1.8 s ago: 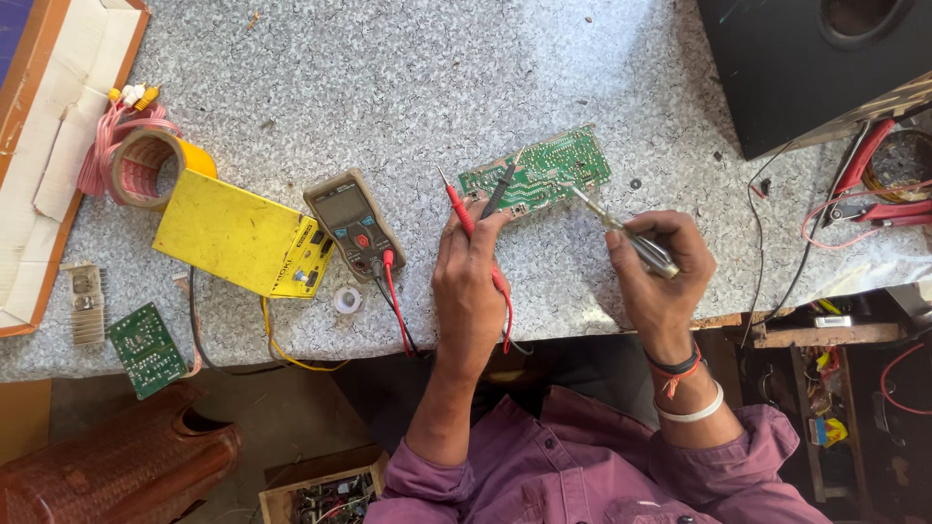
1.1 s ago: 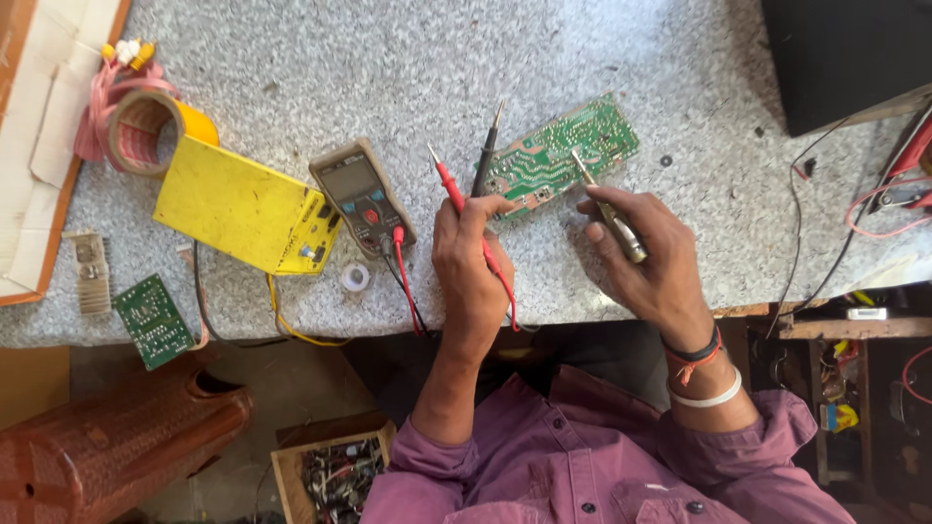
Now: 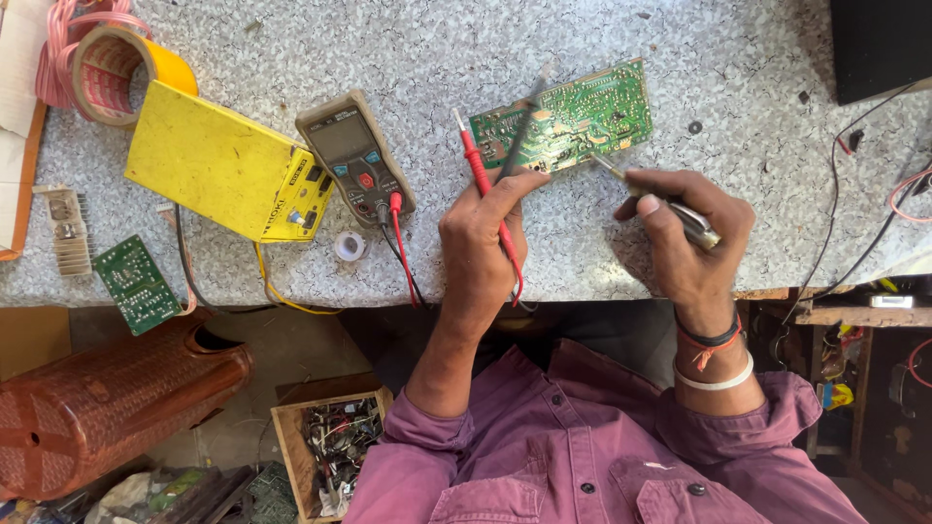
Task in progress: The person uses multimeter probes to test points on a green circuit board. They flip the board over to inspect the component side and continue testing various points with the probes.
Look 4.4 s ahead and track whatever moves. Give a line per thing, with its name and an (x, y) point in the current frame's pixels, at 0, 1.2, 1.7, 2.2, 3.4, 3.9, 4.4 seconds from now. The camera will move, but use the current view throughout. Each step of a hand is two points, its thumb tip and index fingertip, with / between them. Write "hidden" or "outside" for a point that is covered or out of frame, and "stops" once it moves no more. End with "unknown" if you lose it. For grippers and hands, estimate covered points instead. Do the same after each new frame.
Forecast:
long green circuit board: (561, 122) (566, 103) (560, 109) (558, 122) (566, 87) (570, 104) (574, 98)
red and black multimeter probes: (495, 160) (509, 144) (519, 151) (516, 161) (520, 128) (522, 140) (527, 136)
clear-handled screwdriver: (664, 205) (682, 194) (658, 183) (655, 192) (709, 57) (705, 80) (708, 83)
left hand: (520, 192)/(542, 171) (529, 186)/(542, 150) (534, 193)/(551, 152) (528, 205)/(544, 160) (533, 170)/(554, 124) (537, 178)/(555, 136) (541, 176)/(559, 135)
right hand: (646, 196)/(633, 177) (671, 181)/(657, 162) (650, 184)/(634, 159) (648, 194)/(631, 168) (640, 91)/(641, 88) (635, 112)/(637, 102) (635, 123)/(637, 104)

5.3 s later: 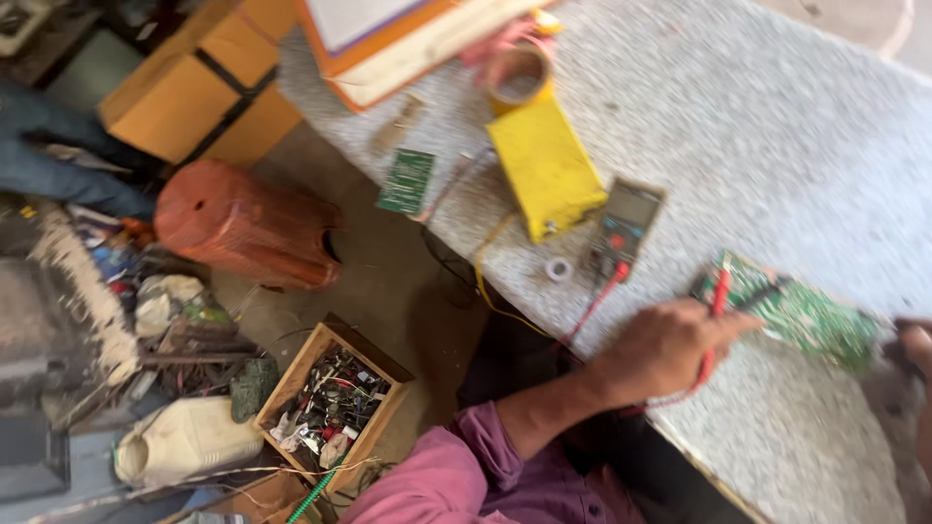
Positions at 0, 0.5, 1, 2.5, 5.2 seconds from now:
long green circuit board: (794, 313) (794, 322) (786, 330) (793, 360) (745, 303)
red and black multimeter probes: (732, 306) (731, 311) (730, 313) (733, 343) (736, 307)
clear-handled screwdriver: (912, 327) (885, 313) (896, 312) outside hidden
left hand: (723, 343)/(758, 319) (740, 353)/(752, 335) (733, 362)/(746, 338) (743, 393)/(755, 361) (765, 361)/(776, 332)
right hand: (886, 340)/(880, 338) (855, 295)/(855, 293) (859, 297)/(864, 292) (908, 368)/(913, 359) unknown

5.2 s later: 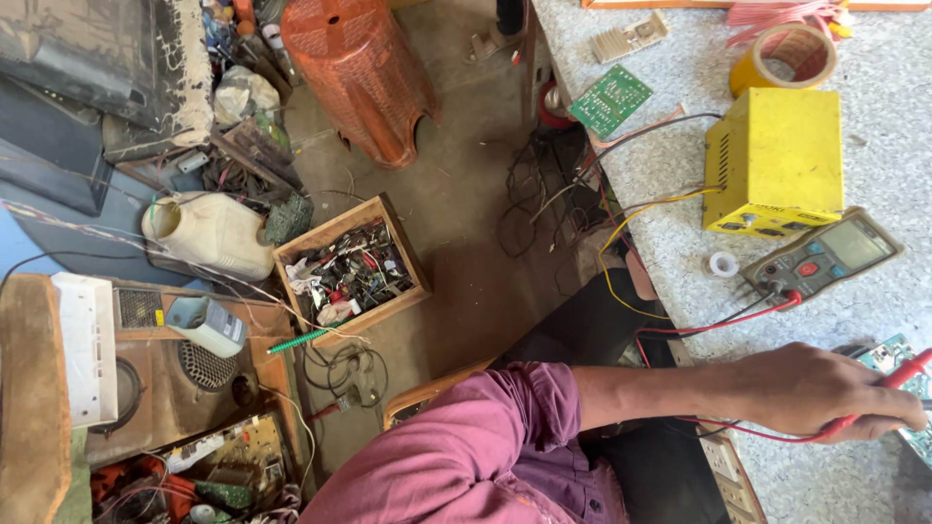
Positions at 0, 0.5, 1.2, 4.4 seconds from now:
long green circuit board: (906, 386) (929, 407) outside (920, 407)
red and black multimeter probes: (891, 384) (907, 381) (909, 375) outside
left hand: (892, 444)/(923, 425) (906, 448)/(920, 424) (901, 430)/(901, 410) outside

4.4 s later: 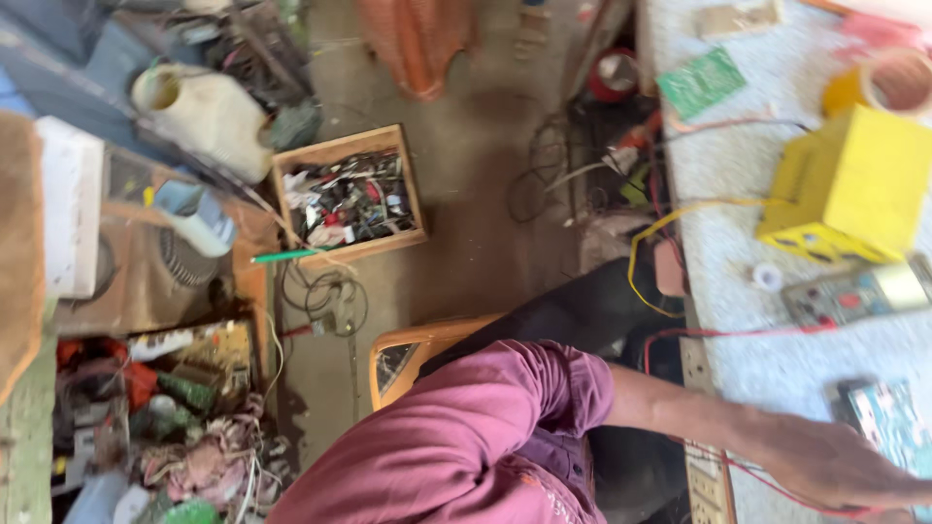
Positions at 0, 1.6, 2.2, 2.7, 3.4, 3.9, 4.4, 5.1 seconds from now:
long green circuit board: (891, 425) (891, 425) (891, 425) (891, 425) (901, 479) (907, 486) (896, 480) (920, 497)
red and black multimeter probes: (910, 502) hidden outside (876, 497) outside outside (895, 517) outside

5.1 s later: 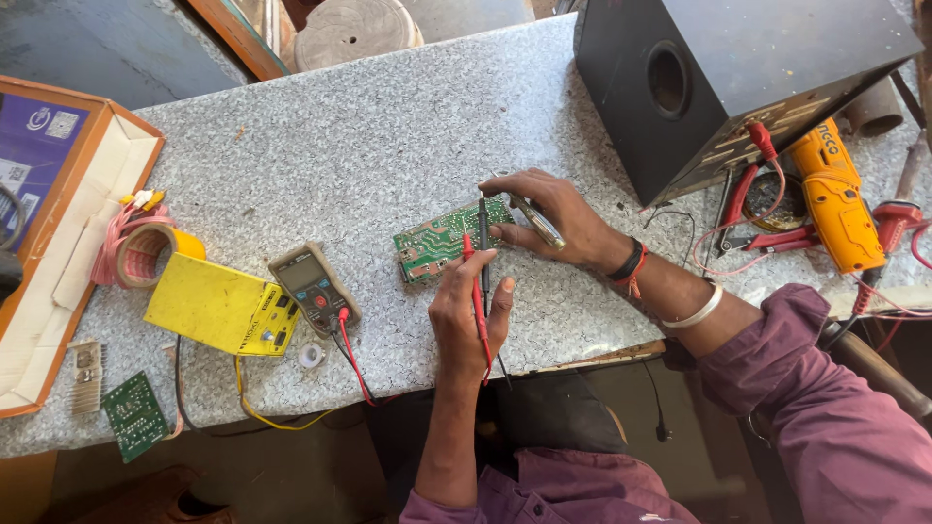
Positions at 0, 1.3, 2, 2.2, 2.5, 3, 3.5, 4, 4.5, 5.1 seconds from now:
long green circuit board: (454, 237) (451, 239) (451, 238) (453, 237) (449, 244) (446, 249) (446, 267) (449, 270) (463, 282) (463, 283)
red and black multimeter probes: (478, 259) (457, 264) (435, 264) (364, 254) (371, 262) (386, 260) (378, 262) (381, 264) (414, 269) (418, 271)
clear-handled screwdriver: (533, 217) (542, 216) (529, 216) (524, 215) (519, 229) (522, 229) (525, 229) (551, 211) (531, 243) (520, 251)
left hand: (512, 279)/(490, 254) (478, 275)/(481, 258) (460, 268)/(461, 258) (405, 251)/(398, 245) (408, 267)/(402, 255) (401, 275)/(412, 247) (396, 274)/(401, 251) (423, 276)/(406, 260) (445, 285)/(434, 272) (449, 286)/(438, 269)
right hand: (494, 237)/(482, 187) (495, 219)/(488, 198) (492, 237)/(485, 186) (491, 246)/(483, 184) (488, 262)/(474, 199) (492, 251)/(472, 195) (491, 245)/(477, 189) (508, 216)/(504, 216) (501, 266)/(496, 257) (489, 270)/(485, 261)

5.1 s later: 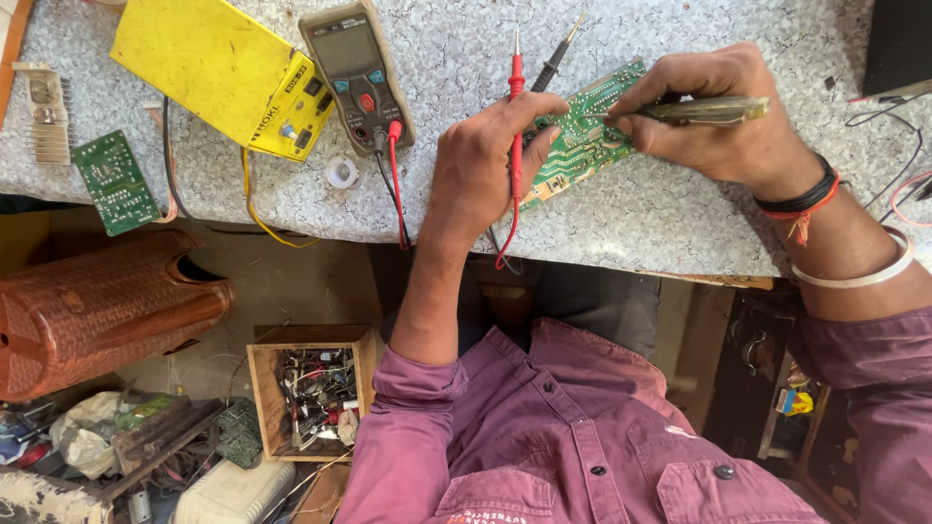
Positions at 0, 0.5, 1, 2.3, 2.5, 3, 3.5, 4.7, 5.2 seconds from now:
red and black multimeter probes: (526, 96) (526, 96) (524, 86) (527, 77) (527, 74) (528, 74) (527, 78) (526, 93) (527, 93)
clear-handled screwdriver: (684, 111) (681, 108) (693, 105) (702, 91) (706, 89) (707, 89) (721, 71) (690, 114) (694, 112)
right hand: (625, 125)/(623, 110) (622, 121)/(620, 108) (625, 119)/(630, 104) (647, 104)/(643, 93) (643, 105)/(644, 91) (641, 105)/(645, 89) (658, 88)/(658, 87) (630, 135)/(626, 120) (630, 134)/(631, 122)

